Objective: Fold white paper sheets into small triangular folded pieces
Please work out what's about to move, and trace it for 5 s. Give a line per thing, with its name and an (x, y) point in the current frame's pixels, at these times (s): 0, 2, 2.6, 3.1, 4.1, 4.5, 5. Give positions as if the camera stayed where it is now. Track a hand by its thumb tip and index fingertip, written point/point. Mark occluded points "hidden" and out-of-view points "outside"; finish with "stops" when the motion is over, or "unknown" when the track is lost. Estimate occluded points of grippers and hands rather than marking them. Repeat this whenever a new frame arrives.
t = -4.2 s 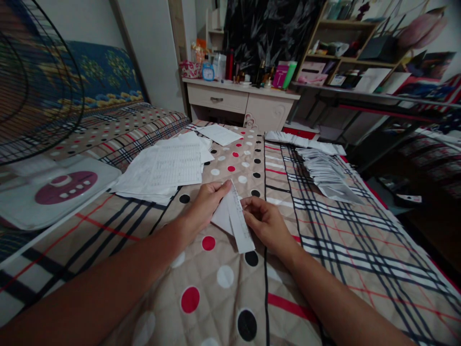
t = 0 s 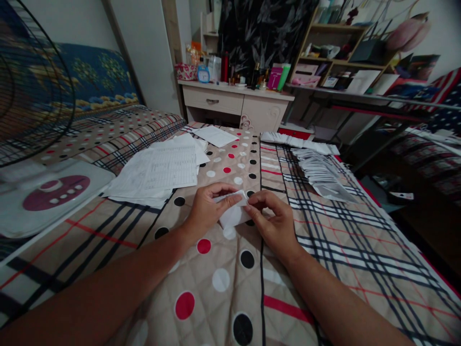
folded white paper sheet: (235, 210) (242, 210) (245, 209) (246, 216) (241, 211) (241, 210) (244, 217)
right hand: (248, 205)/(249, 207) (254, 203)/(256, 210) (252, 200)/(258, 207) (249, 199)/(255, 213) (249, 202)/(247, 205) (251, 202)/(251, 202) (259, 199)/(258, 199)

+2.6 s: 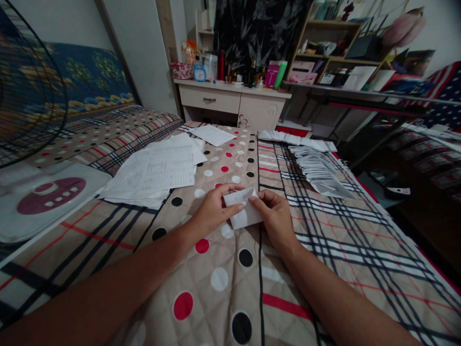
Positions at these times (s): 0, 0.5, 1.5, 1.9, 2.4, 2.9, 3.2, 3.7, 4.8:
folded white paper sheet: (243, 208) (244, 214) (239, 210) (239, 209) (242, 216) (242, 219) (242, 219) (239, 220) (229, 218)
left hand: (244, 206)/(244, 190) (238, 199)/(240, 202) (244, 201)/(239, 196) (243, 201)/(242, 194) (245, 202)/(242, 198) (246, 200)/(241, 203) (244, 200)/(242, 201) (239, 198)/(241, 202) (232, 183)/(236, 176)
right hand: (250, 198)/(255, 205) (246, 197)/(252, 211) (247, 201)/(245, 203) (249, 200)/(248, 201) (256, 197)/(256, 197) (251, 198)/(250, 205) (253, 198)/(250, 207) (247, 201)/(246, 206) (242, 203)/(246, 215)

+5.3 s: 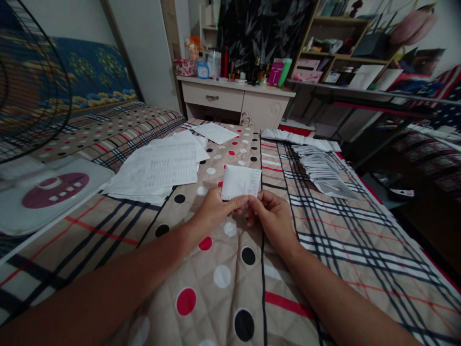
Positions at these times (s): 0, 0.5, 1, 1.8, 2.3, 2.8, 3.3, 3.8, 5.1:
folded white paper sheet: (241, 183) (247, 185) (242, 205) (238, 214) (249, 205) (238, 209) (237, 214) (239, 215) (242, 211)
left hand: (251, 198)/(244, 203) (235, 185)/(229, 203) (244, 212)/(240, 209) (242, 187)/(232, 206) (238, 191)/(233, 198) (245, 198)/(239, 192) (245, 204)/(237, 198) (238, 189)/(235, 200) (236, 206)/(238, 197)
right hand: (249, 195)/(250, 206) (254, 196)/(257, 213) (253, 199)/(261, 214) (249, 199)/(256, 217) (261, 191)/(271, 208) (243, 206)/(246, 209) (242, 206)/(249, 220) (245, 205)/(249, 216) (247, 208)/(249, 202)

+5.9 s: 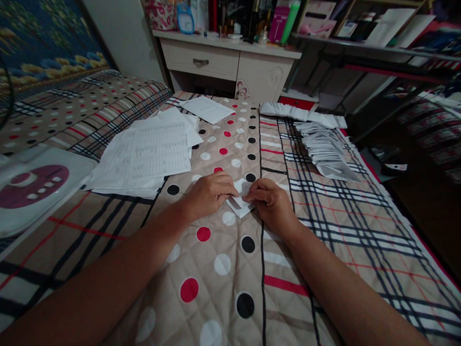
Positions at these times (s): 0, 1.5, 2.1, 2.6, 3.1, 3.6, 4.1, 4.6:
folded white paper sheet: (241, 198) (238, 206) (242, 201) (243, 202) (243, 202) (246, 200) (248, 190) (251, 185)
left hand: (231, 193)/(239, 200) (235, 208)/(244, 201) (237, 208)/(241, 209) (239, 212)/(245, 215) (237, 214)/(246, 223) (242, 223)/(240, 224) (243, 199)/(234, 197) (253, 196)/(243, 196)
right hand: (253, 196)/(242, 203) (252, 203)/(241, 199) (255, 203)/(242, 211) (261, 208)/(251, 217) (259, 213)/(253, 219) (244, 207)/(249, 186) (248, 199)/(257, 200) (251, 192)/(253, 189)

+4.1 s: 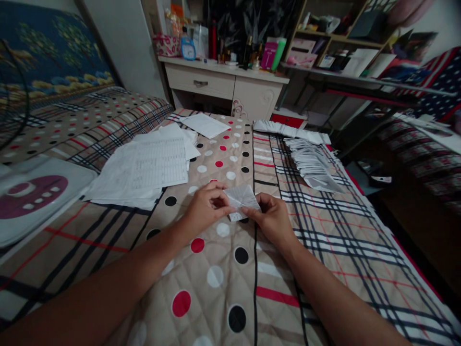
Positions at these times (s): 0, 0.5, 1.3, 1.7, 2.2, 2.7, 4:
folded white paper sheet: (241, 201) (243, 196) (241, 218) (245, 198) (242, 193) (246, 196) (242, 208)
left hand: (237, 210)/(228, 208) (246, 207)/(236, 206) (233, 190)/(226, 213) (243, 205)/(234, 213) (241, 202)/(231, 214) (237, 203)/(231, 176) (235, 215)/(241, 216)
right hand: (241, 209)/(249, 211) (243, 203)/(246, 200) (235, 215)/(236, 215) (241, 204)/(241, 204) (247, 199)/(249, 216) (254, 199)/(248, 198) (255, 216)/(245, 216)

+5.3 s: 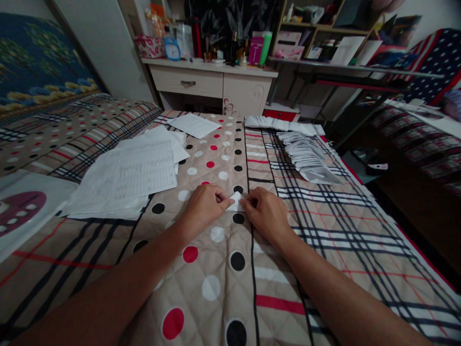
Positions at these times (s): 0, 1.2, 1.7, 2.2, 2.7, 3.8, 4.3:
left hand: (233, 201)/(226, 205) (232, 202)/(225, 205) (231, 202)/(225, 205) (227, 210)/(223, 201) (227, 212)/(221, 204) (228, 206)/(224, 197) (225, 203)/(222, 200)
right hand: (244, 200)/(249, 205) (246, 205)/(253, 209) (248, 207)/(256, 211) (249, 208)/(255, 211) (249, 207)/(255, 209) (247, 201)/(251, 206) (249, 200)/(252, 204)

